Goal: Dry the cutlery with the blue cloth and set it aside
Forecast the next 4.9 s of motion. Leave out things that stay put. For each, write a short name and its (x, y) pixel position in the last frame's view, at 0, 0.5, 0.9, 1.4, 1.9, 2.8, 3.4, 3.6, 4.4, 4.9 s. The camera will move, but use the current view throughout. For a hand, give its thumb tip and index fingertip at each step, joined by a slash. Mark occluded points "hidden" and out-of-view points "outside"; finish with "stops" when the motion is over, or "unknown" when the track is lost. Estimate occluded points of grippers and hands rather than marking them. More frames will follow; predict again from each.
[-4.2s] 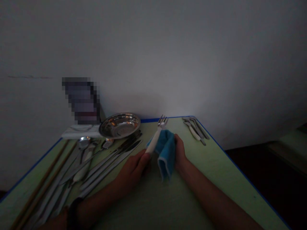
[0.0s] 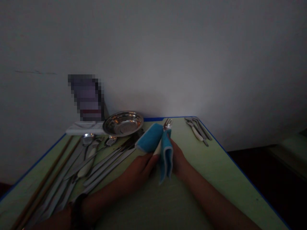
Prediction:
blue cloth: (161, 146) (172, 149) (168, 150) (166, 171) (175, 174) (174, 168) (173, 169) (173, 169) (173, 167) (173, 166)
white-handled fork: (161, 141) (161, 157) (162, 159) (153, 148) (157, 155) (158, 151) (158, 151) (157, 152) (160, 153) (161, 152)
left hand: (159, 156)/(159, 168) (162, 164)/(159, 172) (162, 164)/(154, 168) (149, 147)/(152, 142) (150, 149)/(155, 147) (155, 154)/(156, 145) (155, 152)/(154, 146) (156, 154)/(154, 146) (157, 155)/(156, 147) (157, 154)/(156, 147)
right hand: (164, 136)/(157, 139) (169, 136)/(164, 145) (170, 133)/(164, 148) (156, 154)/(162, 165) (163, 162)/(168, 165) (162, 154)/(167, 160) (160, 155)/(168, 160) (159, 155)/(166, 160) (164, 145)/(165, 157) (163, 145)/(163, 156)

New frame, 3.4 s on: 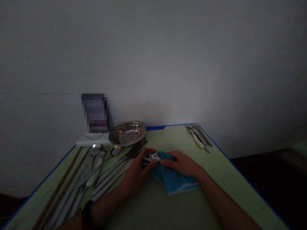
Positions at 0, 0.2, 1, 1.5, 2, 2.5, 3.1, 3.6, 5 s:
left hand: (157, 160)/(156, 154) (158, 162)/(155, 154) (158, 163)/(158, 155) (158, 162)/(158, 156) (158, 162)/(157, 158) (154, 160)/(151, 147) (155, 159)/(156, 152) (156, 159)/(156, 150) (151, 156)/(158, 150)
right hand: (161, 162)/(169, 168) (160, 163)/(167, 168) (164, 154)/(166, 164) (164, 154)/(164, 164) (163, 154)/(164, 164) (160, 163)/(164, 167) (160, 166)/(164, 168) (160, 165)/(164, 167) (162, 164)/(166, 167)

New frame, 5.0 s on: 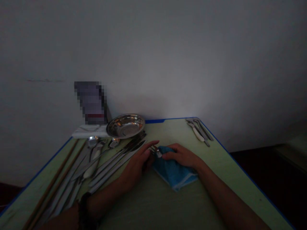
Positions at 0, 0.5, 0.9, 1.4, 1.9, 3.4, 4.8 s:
left hand: (150, 149)/(157, 143) (151, 150)/(154, 143) (154, 152)/(157, 148) (147, 145)/(150, 145) (150, 148)/(152, 147) stops

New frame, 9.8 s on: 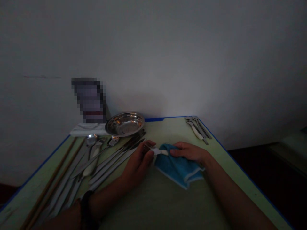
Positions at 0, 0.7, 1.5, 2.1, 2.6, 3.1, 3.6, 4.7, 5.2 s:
blue cloth: (177, 167) (173, 169) (169, 175) (169, 175) (169, 175) (169, 175) (169, 175) (169, 175) (147, 172)
white-handled fork: (160, 152) (152, 156) (182, 130) (181, 130) (185, 125) (188, 124) (190, 127) stops
white-handled fork: (94, 160) (94, 160) (94, 160) (94, 160) (94, 160) (94, 160) (94, 160) (94, 160) (91, 149)
left hand: (153, 151)/(155, 146) (144, 131)/(140, 145) (173, 151)/(175, 150) (170, 152)/(173, 151) (169, 152)/(172, 151) (170, 151)/(173, 151) (167, 149)/(171, 148) (80, 145)/(79, 148) unknown
right hand: (168, 153)/(170, 160) (171, 166)/(165, 157) (188, 132)/(188, 127) (186, 131)/(183, 131) (189, 126)/(189, 124) (190, 125)/(189, 123) (189, 130)/(187, 124) (137, 151)/(138, 152) (138, 197)/(130, 168)

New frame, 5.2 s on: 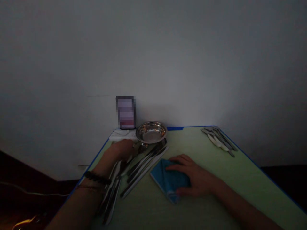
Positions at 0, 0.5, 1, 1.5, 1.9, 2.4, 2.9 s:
blue cloth: (168, 180) (173, 155) (194, 143) (190, 150) (181, 158) (186, 159) (182, 157)
white-handled fork: (129, 150) (130, 139) (180, 161) (173, 152) (170, 149) (177, 152) (178, 153)
right hand: (177, 194)/(166, 168) (177, 164)/(174, 154) (203, 141)/(199, 141) (203, 141)/(201, 136) (194, 145)/(194, 144) (197, 143)/(196, 140) (195, 147)/(190, 144)

